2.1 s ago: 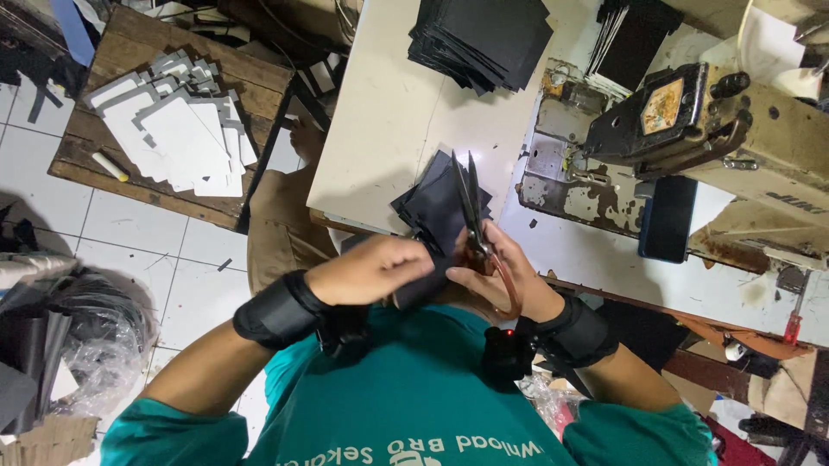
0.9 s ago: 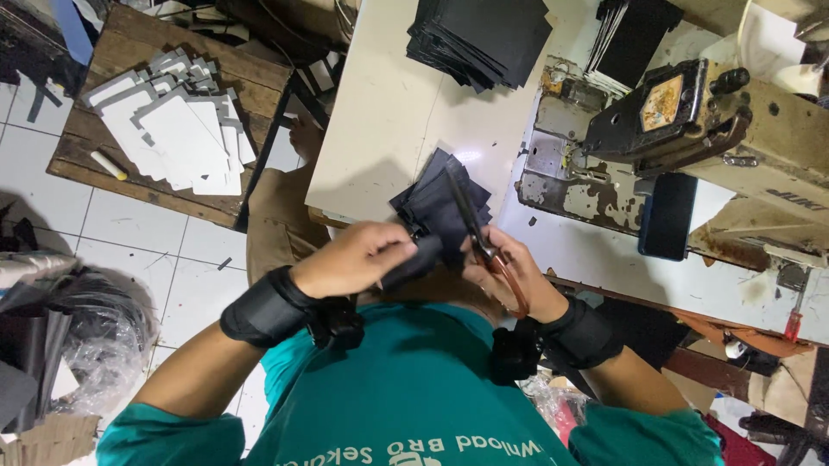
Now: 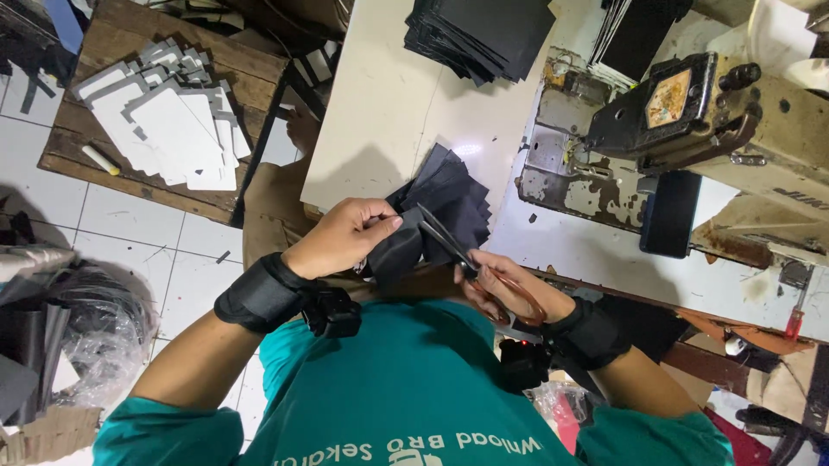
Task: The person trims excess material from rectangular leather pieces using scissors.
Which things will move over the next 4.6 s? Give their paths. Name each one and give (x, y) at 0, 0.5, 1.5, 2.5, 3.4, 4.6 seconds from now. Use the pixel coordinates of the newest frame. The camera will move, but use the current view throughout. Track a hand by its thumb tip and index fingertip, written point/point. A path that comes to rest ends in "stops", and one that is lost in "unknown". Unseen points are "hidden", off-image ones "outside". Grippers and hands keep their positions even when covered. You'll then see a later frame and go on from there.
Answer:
scissors with red-orange handles: (471, 269) (472, 254) (470, 269) (531, 204) (470, 259) (473, 272)
string of black leather pieces: (399, 251) (399, 251) (398, 253) (411, 232) (403, 243) (398, 249)
right hand: (479, 268)/(458, 283) (468, 262)/(462, 272) (475, 275)/(457, 283) (503, 222)/(514, 200) (479, 269)/(459, 276) (478, 279)/(463, 288)

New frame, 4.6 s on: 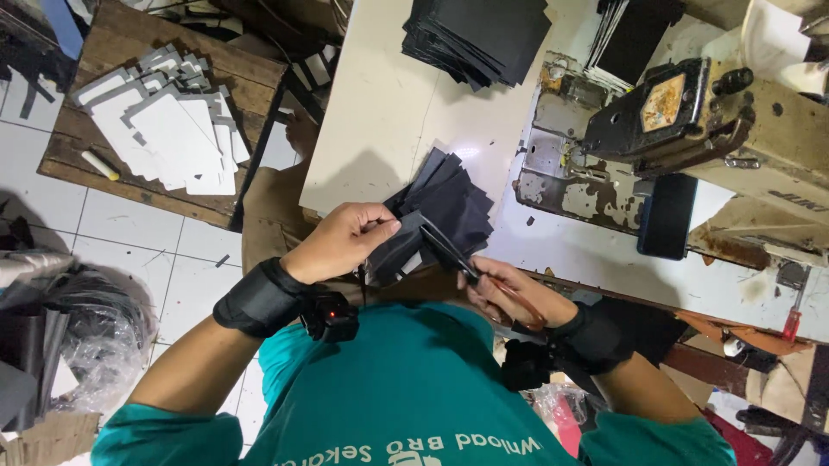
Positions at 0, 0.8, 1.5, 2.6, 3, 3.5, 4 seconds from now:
scissors with red-orange handles: (471, 273) (522, 214) (471, 272) (477, 267) (477, 267) (484, 236) (488, 221)
string of black leather pieces: (396, 251) (413, 276) (397, 251) (414, 261) (416, 259) (417, 259) (423, 255)
left hand: (397, 229)/(393, 240) (393, 263)/(384, 269) (398, 229)/(393, 240) (407, 243)/(423, 226) (408, 239)/(418, 242) (403, 238)/(412, 240) (398, 249)/(403, 258)
right hand: (477, 280)/(461, 289) (490, 240)/(501, 222) (473, 286)/(463, 292) (497, 281)/(463, 287) (491, 281)/(466, 283) (451, 267)/(463, 240) (481, 243)/(484, 211)

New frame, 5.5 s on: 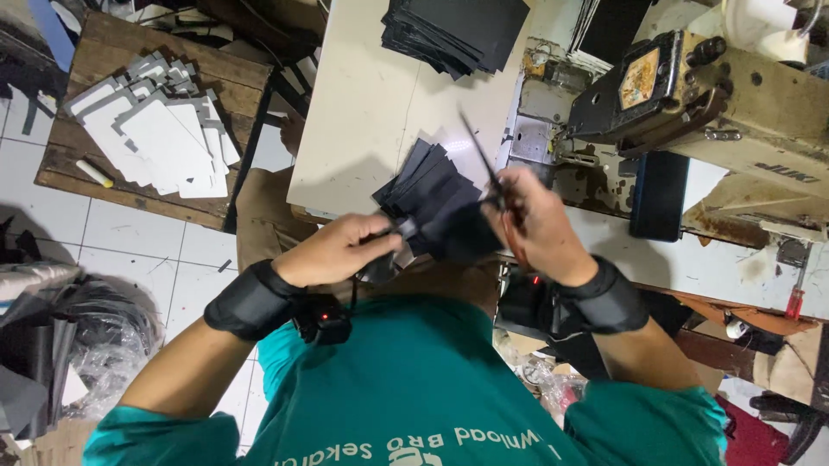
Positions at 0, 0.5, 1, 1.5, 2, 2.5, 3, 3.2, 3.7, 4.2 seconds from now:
scissors with red-orange handles: (499, 194) (491, 176) (486, 267) (470, 246) (520, 186) (475, 267) (475, 244) (475, 245) (488, 239) (468, 252)
string of black leather pieces: (421, 239) (419, 238) (399, 247) (398, 247) (413, 255) (402, 245) (406, 248) (426, 288) (403, 246) (397, 256)
left hand: (400, 242)/(389, 253) (395, 227)/(399, 233) (396, 223)/(398, 231) (396, 236)/(395, 244) (393, 242)/(394, 249) (390, 229)/(389, 238) (397, 242)/(399, 249) (428, 284)/(423, 291) (391, 224)/(388, 235) (388, 234)/(387, 242)
right hand: (485, 211)/(494, 191) (484, 193)/(494, 168) (485, 285)/(479, 287) (467, 265)/(462, 259) (493, 213)/(509, 189) (477, 276)/(466, 285) (471, 263)/(465, 259) (453, 282)/(455, 256) (495, 243)/(483, 256) (472, 265)/(461, 272)

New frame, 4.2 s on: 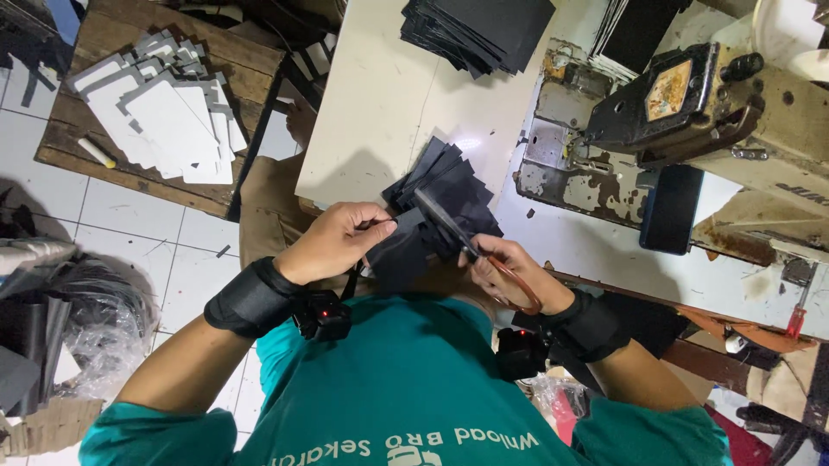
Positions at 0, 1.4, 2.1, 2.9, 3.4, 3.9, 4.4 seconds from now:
scissors with red-orange handles: (473, 251) (475, 241) (500, 224) (471, 244) (501, 220) (469, 254) (487, 236)
string of black leather pieces: (400, 252) (407, 254) (402, 237) (424, 282) (407, 237) (400, 247) (437, 277)
left hand: (392, 229)/(391, 237) (414, 234)/(411, 239) (398, 217)/(392, 228) (434, 267)/(425, 267) (406, 222)/(401, 230) (398, 230)/(390, 239) (440, 261)/(432, 260)
right hand: (477, 264)/(465, 271) (464, 260)/(459, 253) (498, 239)/(488, 235) (450, 271)/(454, 247) (502, 236)/(489, 232) (472, 266)/(460, 276) (459, 264)/(464, 240)

